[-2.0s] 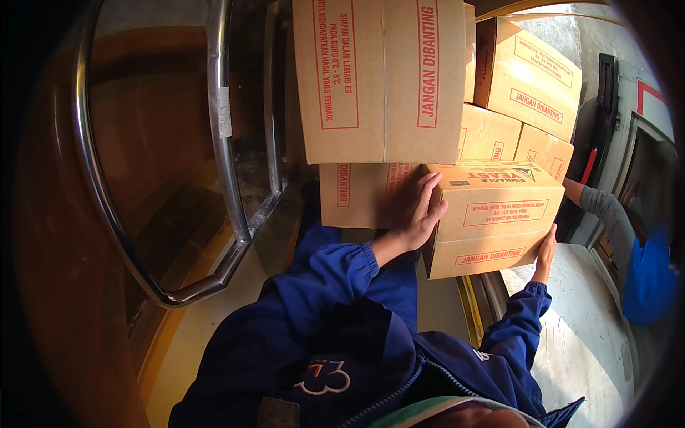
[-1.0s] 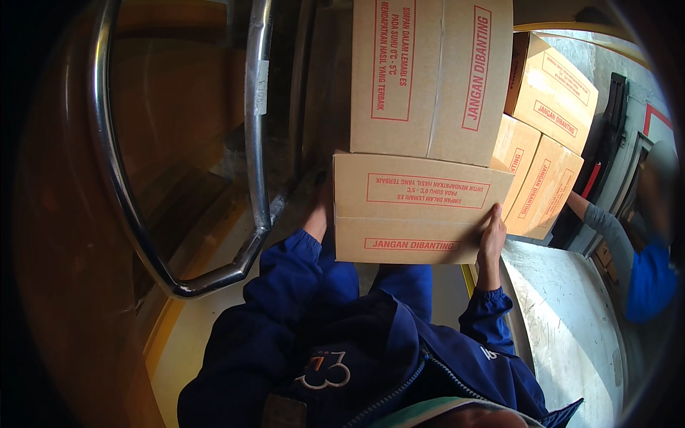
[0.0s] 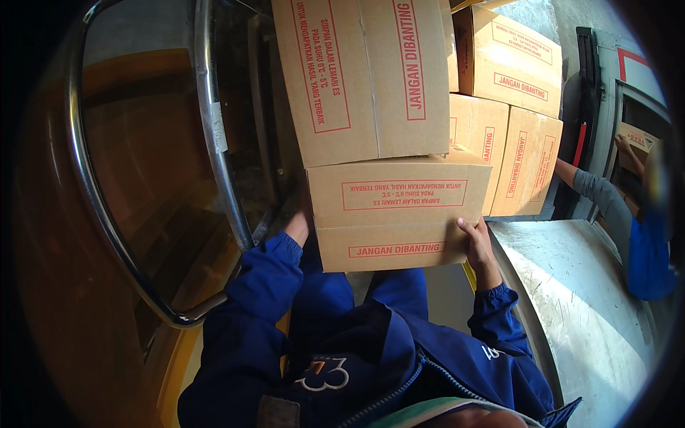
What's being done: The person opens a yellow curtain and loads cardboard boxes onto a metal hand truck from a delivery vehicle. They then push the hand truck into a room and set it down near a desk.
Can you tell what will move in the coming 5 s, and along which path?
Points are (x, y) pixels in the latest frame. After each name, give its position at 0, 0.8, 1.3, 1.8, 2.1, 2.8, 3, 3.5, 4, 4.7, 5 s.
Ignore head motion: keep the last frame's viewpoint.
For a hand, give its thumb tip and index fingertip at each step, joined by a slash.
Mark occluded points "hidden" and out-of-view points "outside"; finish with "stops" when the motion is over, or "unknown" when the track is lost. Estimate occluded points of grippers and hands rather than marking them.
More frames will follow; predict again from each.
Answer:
cardboard yeast box with red print: hidden (541, 97) (510, 73) (498, 88) (499, 85) (495, 78) (485, 87) (475, 80) (482, 73) stops
right hand: (459, 218)/(463, 201) (438, 269)/(472, 246) (542, 172)/(543, 164) (545, 149)/(536, 137) (538, 149)/(530, 137) (534, 145)/(526, 134) (536, 147)/(527, 134) (532, 143)/(523, 133) (476, 175)/(520, 167) (383, 245)/(396, 216) (381, 245)/(394, 217)

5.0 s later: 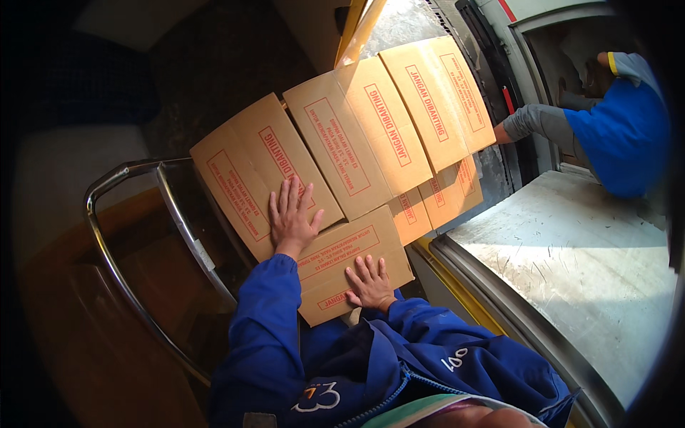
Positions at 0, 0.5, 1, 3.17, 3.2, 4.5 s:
metal hand truck: (155, 257) (155, 257) (155, 257) (155, 257) (155, 257) (151, 289)
left hand: (318, 212)/(309, 183) (311, 214)/(304, 184) (310, 207)/(302, 179) (195, 388)/(186, 379) (178, 385)/(168, 375) (105, 251)/(113, 225)
right hand: (348, 293)/(348, 269) (344, 294)/(342, 270) (344, 293)/(343, 267) (417, 343)/(430, 330) (410, 346)/(423, 335) (160, 349)/(170, 348)

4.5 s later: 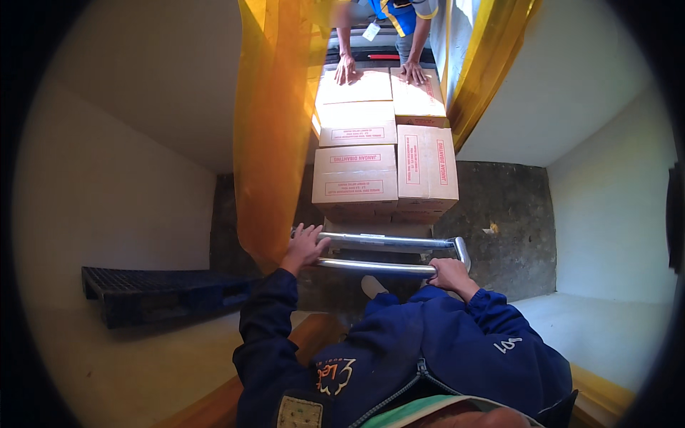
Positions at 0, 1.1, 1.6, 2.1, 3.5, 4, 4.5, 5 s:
cardboard yeast box with red print: (427, 166) (429, 180) (434, 203) (430, 219) hidden (428, 125) (429, 102) (420, 113)
cardboard yeast box with red print: (358, 123) (356, 138) (357, 169) hidden hidden (369, 95) (364, 89) (352, 98)
metal hand truck: (380, 255) (366, 273) (363, 289) (355, 302) (369, 291) (415, 182) (416, 150) (410, 168)
metal door: hidden hidden outside outside outside (579, 150) (520, 25) (520, 25)
left hand: (327, 240)/(319, 227) (302, 269)/(288, 275) (299, 287)/(288, 289) (292, 294)/(281, 298) (284, 287)/(277, 293) (350, 143)/(339, 159) (378, 120)/(365, 136) (378, 157)/(369, 173)
right hand: (430, 282)/(433, 269) (431, 298)/(434, 290) (438, 304)/(441, 295) (429, 322)/(434, 315) unknown

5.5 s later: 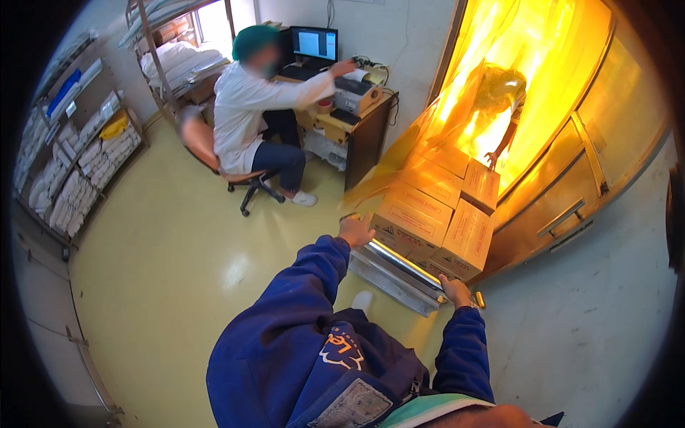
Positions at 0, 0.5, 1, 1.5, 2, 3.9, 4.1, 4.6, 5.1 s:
cardboard yeast box with red print: (467, 240) (435, 302) (387, 368) (340, 423) outside outside outside outside hidden
cardboard yeast box with red print: (432, 182) (399, 228) (347, 287) (298, 348) (246, 385) (227, 398) (227, 398) (227, 398) hidden
metal hand truck: (405, 270) (342, 355) (276, 422) outside outside outside outside outside hidden
left hand: (373, 230)/(366, 215) (324, 304)/(315, 304) (272, 379)/(267, 371) (233, 422)/(230, 414) outside (166, 257)/(170, 255) (187, 234)/(192, 232) (236, 194)/(240, 201) (285, 131)/(286, 137)
right hand: (443, 275)/(452, 286) (403, 351)/(415, 357) (363, 418)/(373, 420) outside outside (183, 406)/(190, 409) (182, 347)/(191, 350) (259, 318)/(266, 322) (312, 217)/(321, 219)

